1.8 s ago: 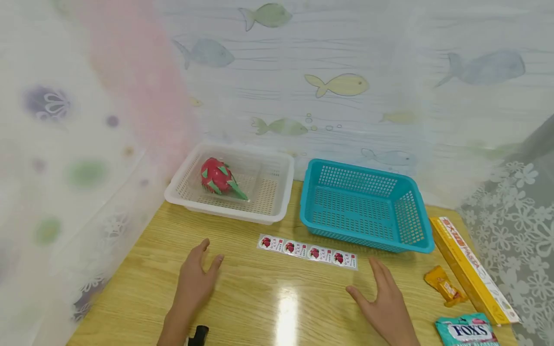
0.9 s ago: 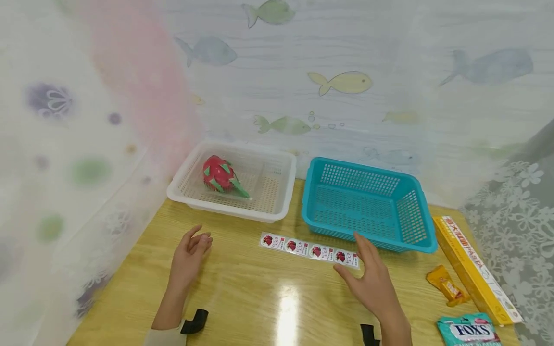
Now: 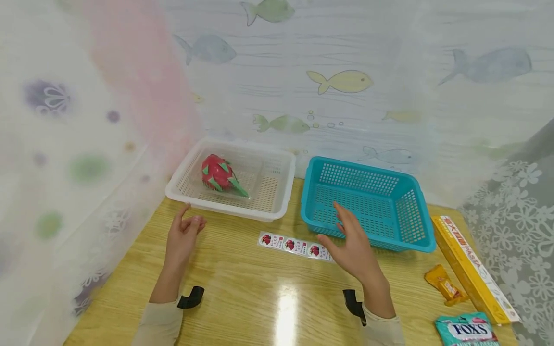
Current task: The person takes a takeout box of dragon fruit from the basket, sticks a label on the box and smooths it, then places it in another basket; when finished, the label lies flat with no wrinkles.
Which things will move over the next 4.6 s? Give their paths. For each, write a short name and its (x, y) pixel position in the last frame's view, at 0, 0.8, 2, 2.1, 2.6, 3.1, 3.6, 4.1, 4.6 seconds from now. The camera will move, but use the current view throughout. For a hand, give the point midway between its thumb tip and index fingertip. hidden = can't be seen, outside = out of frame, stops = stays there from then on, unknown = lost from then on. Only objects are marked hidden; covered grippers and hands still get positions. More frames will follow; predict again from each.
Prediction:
left hand: (193, 210) (190, 199) (195, 198) stops
right hand: (323, 218) (304, 193) (282, 176) (280, 174) (275, 170) (267, 169) (263, 168) stops

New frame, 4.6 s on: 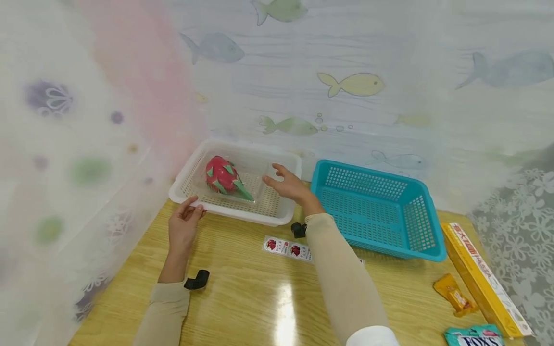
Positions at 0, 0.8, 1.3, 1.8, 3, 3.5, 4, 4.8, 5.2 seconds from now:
right hand: (265, 171) (257, 174) (255, 174) (254, 172) (253, 173) (254, 172) (252, 170) (254, 167) (257, 165)

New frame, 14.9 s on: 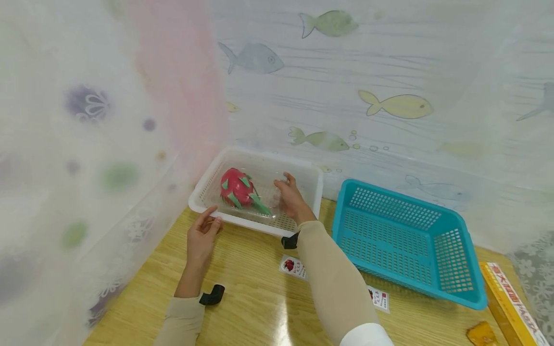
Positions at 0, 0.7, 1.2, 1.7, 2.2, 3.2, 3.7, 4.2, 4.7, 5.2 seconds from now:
clear plastic takeout box with dragon fruit: (249, 191) (248, 187) (250, 190) (251, 188) (255, 186) (260, 183) (263, 188) (265, 190) stops
right hand: (278, 176) (278, 172) (280, 174) (282, 172) (286, 170) (294, 166) (296, 170) (300, 170) (306, 170) (306, 172)

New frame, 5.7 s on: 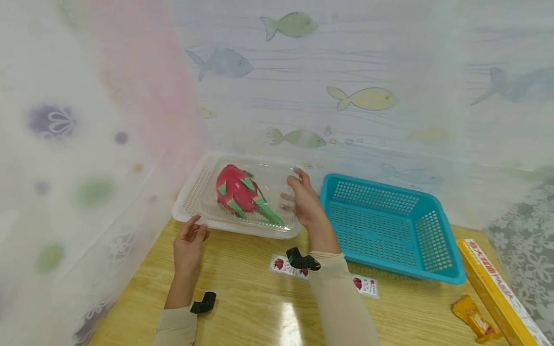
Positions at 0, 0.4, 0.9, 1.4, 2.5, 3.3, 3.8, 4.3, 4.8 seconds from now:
clear plastic takeout box with dragon fruit: (252, 195) (253, 198) (257, 201) (260, 206) (280, 232) (303, 257) (313, 271) (321, 285) (326, 297)
right hand: (288, 171) (291, 173) (295, 176) (299, 181) (320, 204) (346, 228) (357, 241) (364, 255) (371, 270)

